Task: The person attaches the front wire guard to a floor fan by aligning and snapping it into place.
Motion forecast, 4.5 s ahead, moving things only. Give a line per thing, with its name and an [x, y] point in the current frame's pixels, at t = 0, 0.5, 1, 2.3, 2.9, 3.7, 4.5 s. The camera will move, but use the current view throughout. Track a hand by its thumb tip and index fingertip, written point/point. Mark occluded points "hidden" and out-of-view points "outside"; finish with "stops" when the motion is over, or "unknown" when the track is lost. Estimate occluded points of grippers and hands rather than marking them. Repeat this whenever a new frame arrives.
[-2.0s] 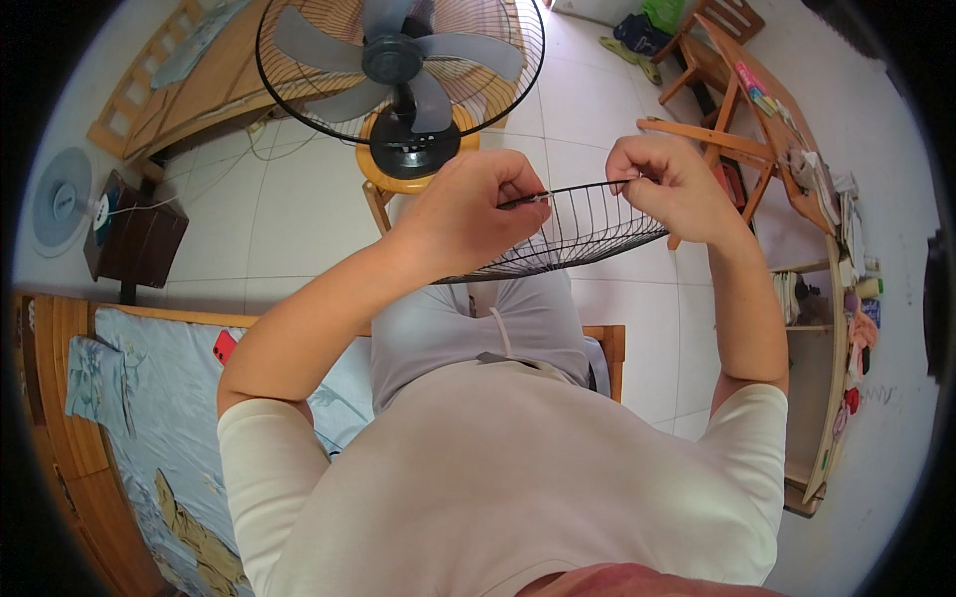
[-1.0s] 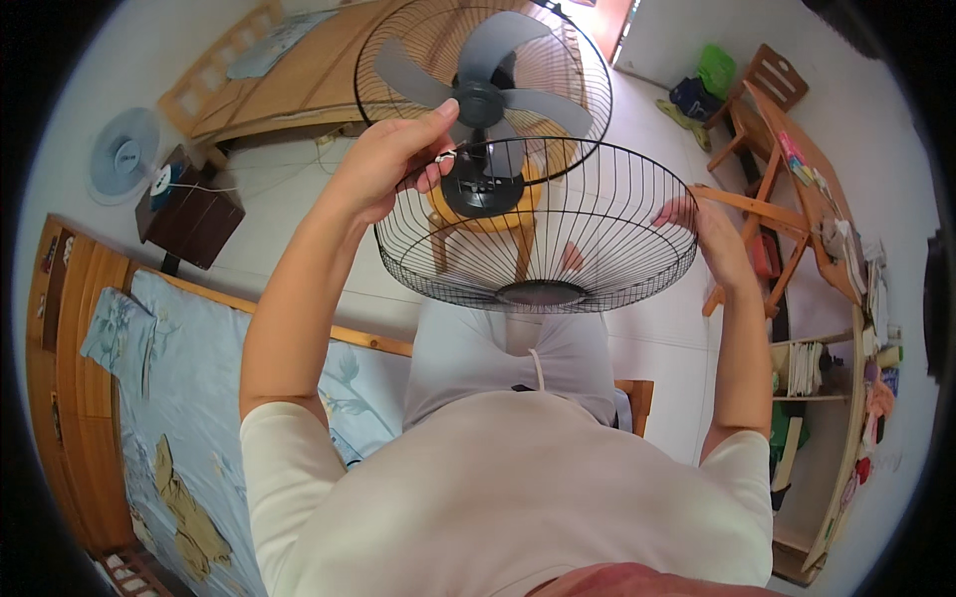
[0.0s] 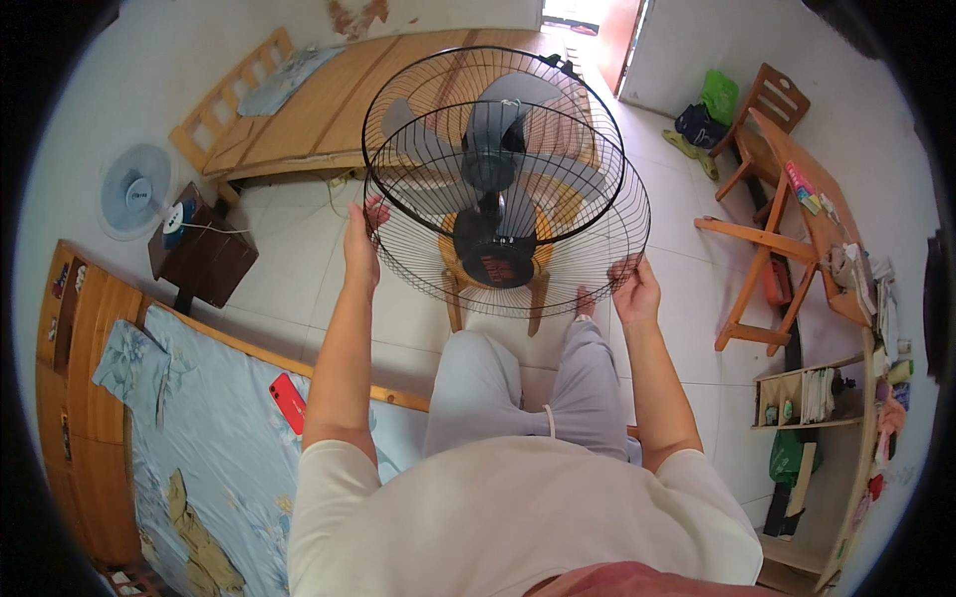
black wire front fan guard: [506, 216] [502, 179] [499, 155] [498, 151] [493, 166] [478, 185] [479, 187]
left hand: [353, 203]/[382, 199] [352, 197]/[367, 191] [357, 177]/[371, 170] [360, 168]/[378, 165] [363, 169]/[378, 164] [356, 180]/[371, 174] [363, 170]/[378, 163]
right hand: [645, 255]/[635, 261] [620, 238]/[606, 238] [617, 216]/[595, 204] [609, 223]/[591, 210] [619, 215]/[601, 202] [619, 225]/[603, 214] [625, 216]/[607, 209]

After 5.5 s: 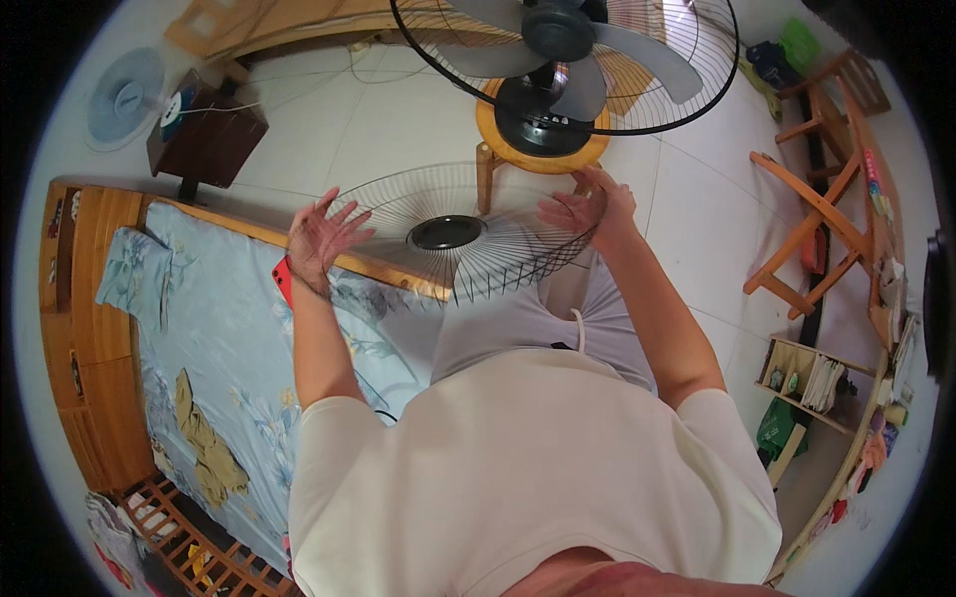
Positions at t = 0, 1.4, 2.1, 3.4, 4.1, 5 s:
black wire front fan guard: [448, 234] [277, 291] [278, 275] stops
left hand: [314, 204]/[339, 188] [285, 296]/[269, 304] [496, 113]/[492, 112] [393, 16]/[389, 8] outside outside
right hand: [593, 166]/[571, 173] [567, 132]/[567, 132] [551, 132]/[557, 126] [548, 135]/[547, 131] [551, 134]/[547, 132] [593, 138]/[594, 129]

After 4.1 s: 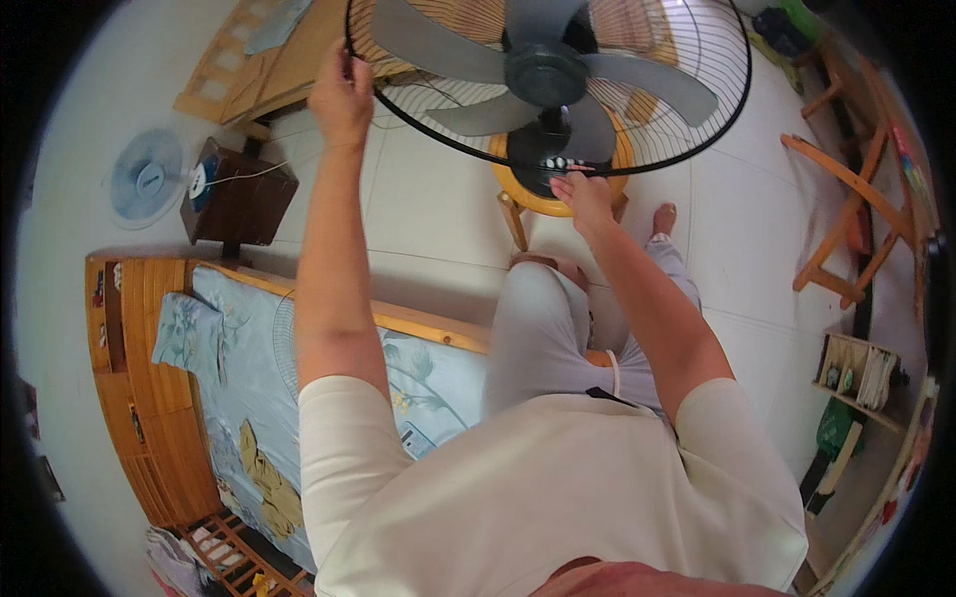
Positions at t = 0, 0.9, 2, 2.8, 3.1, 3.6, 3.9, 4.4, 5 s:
black fan with grey blades: [545, 76] [545, 76] [545, 76] [545, 76] [545, 76] [545, 76] [556, 83] [587, 110] [586, 128]
round yellow wooden stool: [550, 203] [550, 203] [550, 203] [550, 203] [550, 203] [560, 205] [569, 209] [582, 224] [582, 238]
left hand: [363, 57]/[348, 43] [343, 26]/[330, 7] outside outside outside [493, 174]/[482, 159] [518, 175]/[518, 172] [534, 200]/[533, 193] [533, 208]/[534, 203]
right hand: [569, 173]/[566, 170] [613, 171]/[613, 161] [720, 123]/[720, 117] [733, 27]/[728, 1] [777, 68]/[777, 47] [609, 175]/[610, 153] [603, 177]/[608, 153] [616, 186]/[621, 167] [612, 204]/[629, 188]

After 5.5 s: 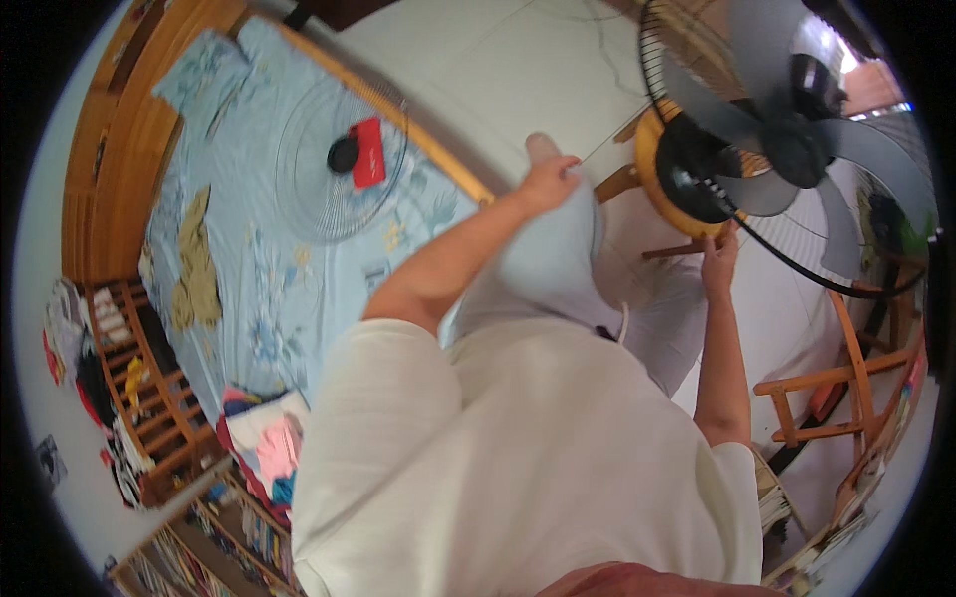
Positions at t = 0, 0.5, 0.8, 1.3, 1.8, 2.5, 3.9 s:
black wire front fan guard: [342, 157] [342, 157] [342, 157] [342, 157] [342, 156] [362, 146] [644, 294]
left hand: [577, 175]/[577, 160] [373, 283]/[362, 282] [401, 298]/[367, 294] [399, 285]/[367, 288] [357, 219]/[363, 216] [248, 211]/[273, 203] [483, 107]/[481, 133]
right hand: [708, 234]/[726, 221] [703, 260]/[719, 244] [704, 267]/[719, 246] [703, 269]/[717, 250] [700, 272]/[715, 253] [600, 208]/[615, 146] [810, 363]/[802, 313]

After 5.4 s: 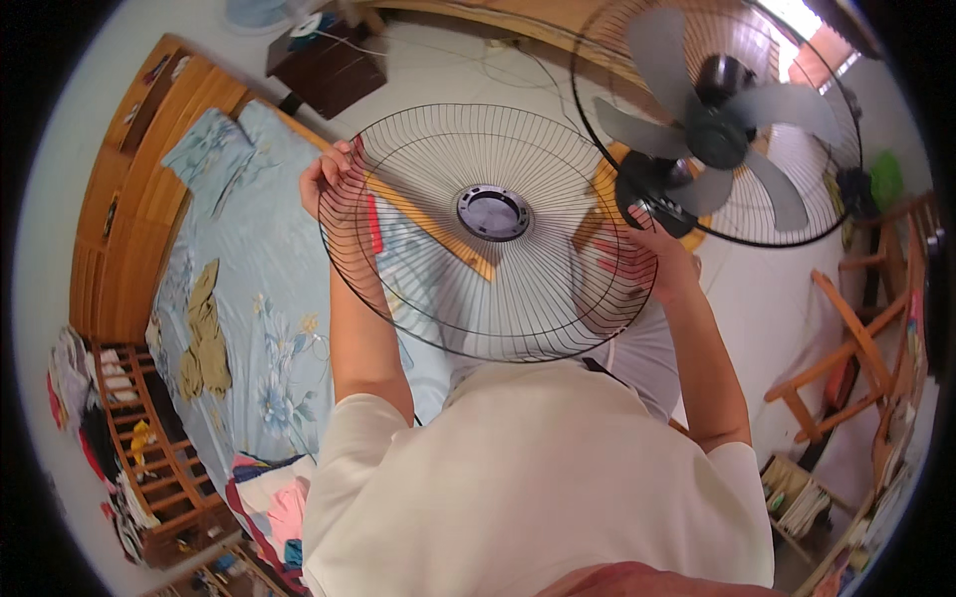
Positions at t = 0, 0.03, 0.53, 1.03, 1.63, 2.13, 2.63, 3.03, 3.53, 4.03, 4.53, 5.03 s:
black wire front fan guard: [491, 224] [482, 221] [411, 158] [356, 155] [365, 112] [363, 116] [356, 91] [361, 117] [363, 130] [354, 144] [336, 134] [362, 172]
left hand: [317, 165]/[330, 184] [304, 171]/[319, 189] [265, 159]/[279, 146] [272, 204]/[266, 183] [333, 173]/[362, 150] [378, 167]/[367, 153] [357, 191]/[338, 132] [366, 178]/[341, 133] [394, 173]/[362, 133] [386, 177]/[349, 145] [384, 171]/[340, 135] [281, 295]/[320, 228]
right hand: [645, 222]/[631, 204] [631, 217]/[621, 194] [586, 142]/[590, 103] [440, 57]/[408, 83] [433, 103]/[419, 88] [440, 137]/[421, 113] [447, 167]/[418, 140] [452, 148]/[433, 148] [423, 157]/[417, 162] [418, 194]/[416, 180] [416, 185]/[409, 174] [503, 164]/[491, 151]

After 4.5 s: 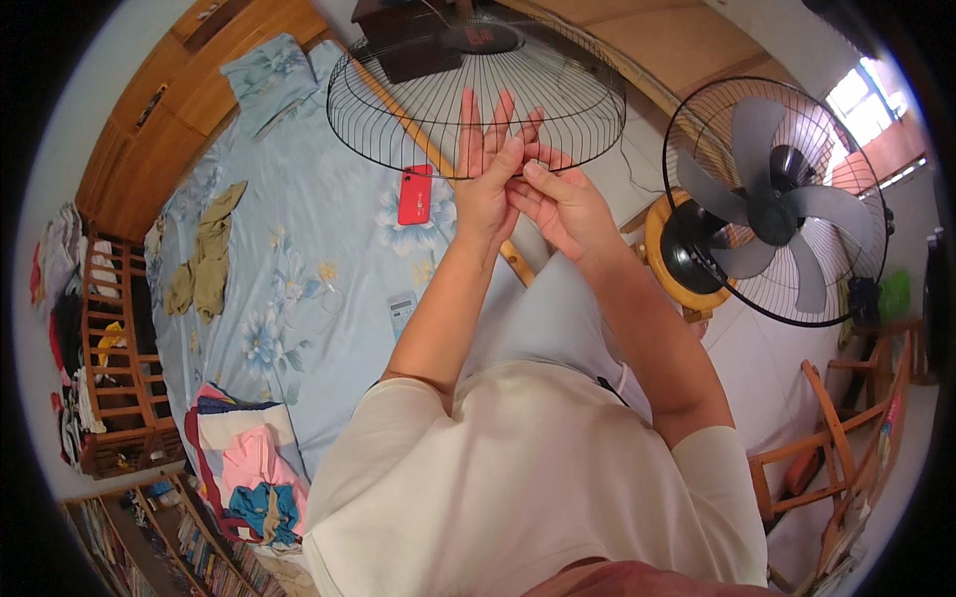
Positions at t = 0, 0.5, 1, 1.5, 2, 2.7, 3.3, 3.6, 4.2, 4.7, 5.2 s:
black wire front fan guard: [476, 90] [482, 135] [474, 148] [466, 147] [460, 156] [498, 173] [516, 218] [514, 223] [528, 219] [539, 224] [546, 222]
left hand: [518, 142]/[475, 92] [328, 228]/[391, 176] [334, 186]/[345, 193] [340, 206]/[350, 211] [374, 233]/[378, 245] [362, 221]/[357, 221] [557, 178]/[539, 174] [558, 177]/[533, 178] [556, 176]/[528, 174] [567, 201]/[539, 196] [573, 192]/[543, 186]
right hand: [533, 167]/[526, 155] [617, 179]/[609, 164] [626, 187]/[616, 185] [628, 173]/[610, 167] [581, 175]/[579, 159] [588, 167]/[584, 179] [586, 194]/[591, 207] [584, 191]/[597, 206] [598, 194]/[607, 199] [586, 213]/[616, 220] [591, 197]/[625, 210]

